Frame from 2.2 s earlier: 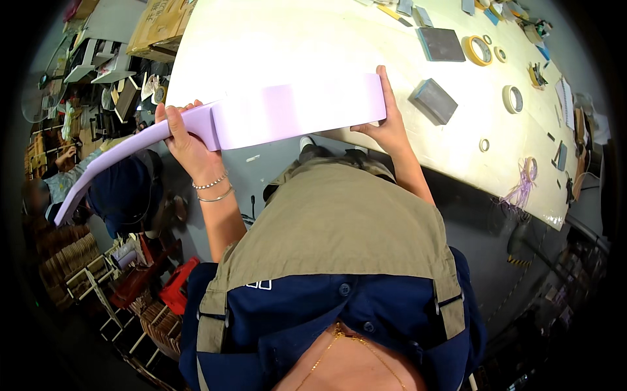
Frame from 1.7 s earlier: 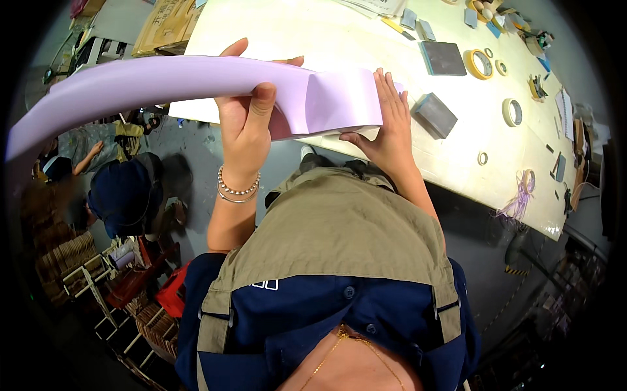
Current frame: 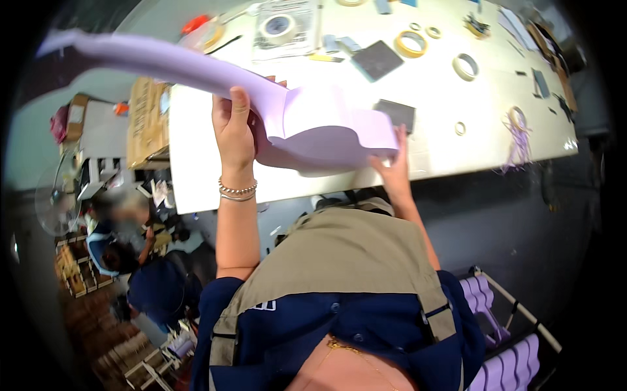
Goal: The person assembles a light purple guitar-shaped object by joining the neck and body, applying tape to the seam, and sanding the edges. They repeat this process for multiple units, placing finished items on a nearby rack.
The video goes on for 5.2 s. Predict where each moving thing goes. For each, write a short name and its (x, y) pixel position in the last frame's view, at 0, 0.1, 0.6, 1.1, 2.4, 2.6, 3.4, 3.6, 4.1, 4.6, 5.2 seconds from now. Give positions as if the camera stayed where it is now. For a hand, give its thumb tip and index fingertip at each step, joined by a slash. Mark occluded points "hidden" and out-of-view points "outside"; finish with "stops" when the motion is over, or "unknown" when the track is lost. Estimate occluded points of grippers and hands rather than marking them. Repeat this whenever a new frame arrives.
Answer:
light purple ukulele: (304, 125) (287, 129) (262, 150) (253, 150) (252, 146) (252, 132) (285, 152) (283, 144) (292, 145) (186, 210) (181, 213)
left hand: (238, 85)/(248, 75) (200, 108)/(225, 91) (169, 155)/(194, 130) (162, 170)/(189, 139) (180, 179)/(188, 164) (180, 167)/(188, 155) (197, 174)/(208, 151) (186, 170)/(185, 144) (187, 191)/(191, 155) (154, 186)/(144, 175) (152, 181)/(134, 177)
right hand: (367, 157)/(403, 126) (377, 156)/(389, 135) (372, 153)/(374, 136) (383, 141)/(360, 129) (322, 130)/(335, 88) (268, 223)/(239, 179) (368, 160)/(367, 133) (379, 140)/(368, 124) (384, 124)/(360, 118) (363, 122)/(331, 141) (344, 127)/(319, 150)

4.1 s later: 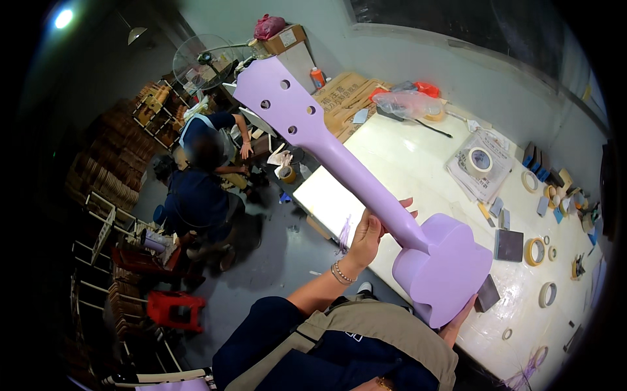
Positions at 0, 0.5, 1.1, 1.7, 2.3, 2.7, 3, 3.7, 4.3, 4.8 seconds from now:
light purple ukulele: (433, 256) (372, 233) (360, 228) (371, 234) (414, 252) (420, 257) (422, 260) (390, 222) (384, 225) (391, 222)
left hand: (374, 218)/(394, 200) (374, 196)/(371, 179) (369, 188)/(360, 169) (382, 198)/(372, 156) (319, 196)/(360, 185) (328, 206)/(374, 194) (334, 209)/(377, 200) (385, 168)/(380, 155) (393, 179)/(387, 165) (397, 176)/(390, 161)
right hand: (478, 293)/(468, 275) (468, 280)/(438, 271) (456, 271)/(426, 268) (458, 274)/(428, 269) (479, 281)/(461, 259) (477, 279)/(458, 256) (476, 277)/(457, 255) (461, 276)/(435, 268) stops

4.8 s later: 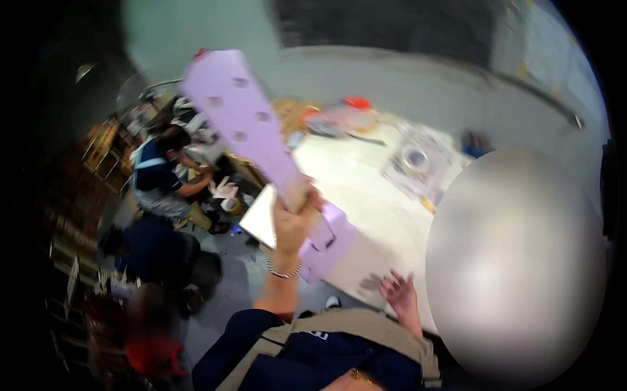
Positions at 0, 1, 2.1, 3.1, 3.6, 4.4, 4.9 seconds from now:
light purple ukulele: (321, 235) (385, 235) (371, 246) (369, 238) (372, 236) (371, 234) (364, 232)
small masking tape roll: (484, 310) (484, 310) (406, 229) (434, 205) (467, 115) (404, 5) (407, 156)
left hand: (317, 193)/(310, 180) (386, 182)/(396, 168) (395, 230)/(400, 219) (377, 207)/(371, 204) (380, 209)/(393, 183) (387, 213)/(399, 186) (377, 192)/(379, 169)
right hand: (414, 273)/(391, 271) (483, 263)/(481, 264) (408, 249)/(412, 241) (421, 218)/(433, 197) (435, 158)/(439, 150) (329, 81)/(372, 44) (413, 171)/(423, 144)

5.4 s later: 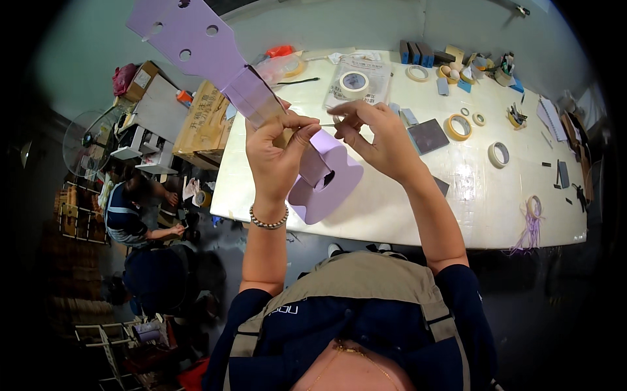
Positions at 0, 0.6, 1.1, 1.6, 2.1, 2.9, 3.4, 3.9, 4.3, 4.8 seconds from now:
light purple ukulele: (313, 170) (300, 188) (276, 179) (235, 196) (244, 200) (261, 194) (251, 156) (255, 118) (260, 126) (260, 126)
small masking tape roll: (338, 123) (388, 93) (335, 94) (273, 89) (153, 68) (283, 71) (482, 209) (475, 204) stops
left hand: (317, 129)/(311, 123) (302, 143)/(296, 140) (277, 129)/(214, 115) (182, 153)/(176, 136) (189, 174)/(210, 149) (208, 157)/(214, 126) (209, 206)/(218, 196) (231, 166)/(241, 163) (285, 151)/(294, 156) (389, 189)/(394, 195)
right hand: (342, 132)/(339, 119) (388, 87)/(383, 87) (310, 126)/(317, 120) (261, 127)/(267, 121) (139, 115)/(150, 108) (278, 73)/(277, 61) (478, 206)/(487, 200) (473, 207)/(482, 195) (429, 268)/(435, 265) outside

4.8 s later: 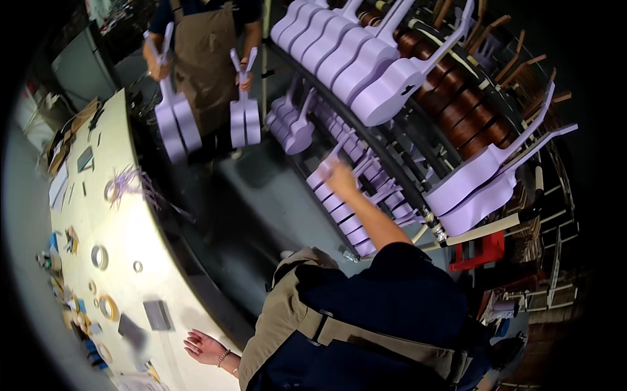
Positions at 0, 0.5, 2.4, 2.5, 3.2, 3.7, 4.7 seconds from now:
light purple ukulele: (400, 83) (403, 84) outside outside outside outside outside
left hand: (185, 347)/(185, 340) (206, 298)/(207, 292) outside outside outside outside outside
right hand: (324, 177)/(330, 164) (426, 58)/(430, 58) (164, 332)/(186, 347) (163, 334)/(186, 349) (167, 342)/(193, 353) (157, 356)/(182, 366) (186, 353)/(196, 350)

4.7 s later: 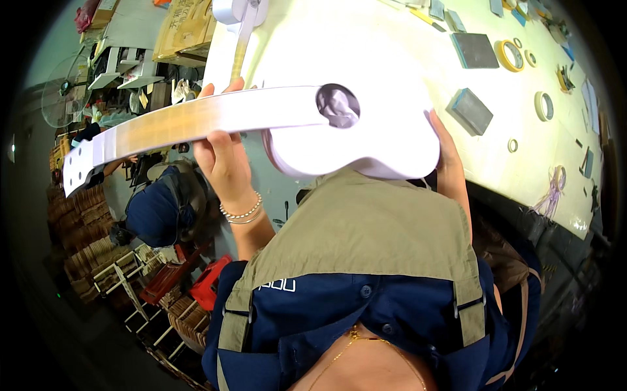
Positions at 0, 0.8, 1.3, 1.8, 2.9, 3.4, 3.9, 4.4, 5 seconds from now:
light purple ukulele: (323, 109) (311, 121) (290, 138) (280, 167) (324, 115) (305, 102) (292, 98) (296, 95) (312, 111)
left hand: (209, 131)/(205, 91) (182, 178)/(185, 119) (206, 162)/(218, 144) (256, 158)/(270, 145) (238, 116)/(235, 69) (215, 90)/(215, 67) (204, 115)/(219, 103) (204, 115)/(218, 102) (226, 114)/(229, 89)
right hand: (429, 113)/(413, 108) (402, 120)/(413, 87) (387, 141)/(403, 84) (345, 194)/(331, 118) (394, 130)/(420, 76) (418, 102)/(426, 80) (432, 109)/(399, 91) (442, 111)/(405, 89) (441, 116)/(416, 97)

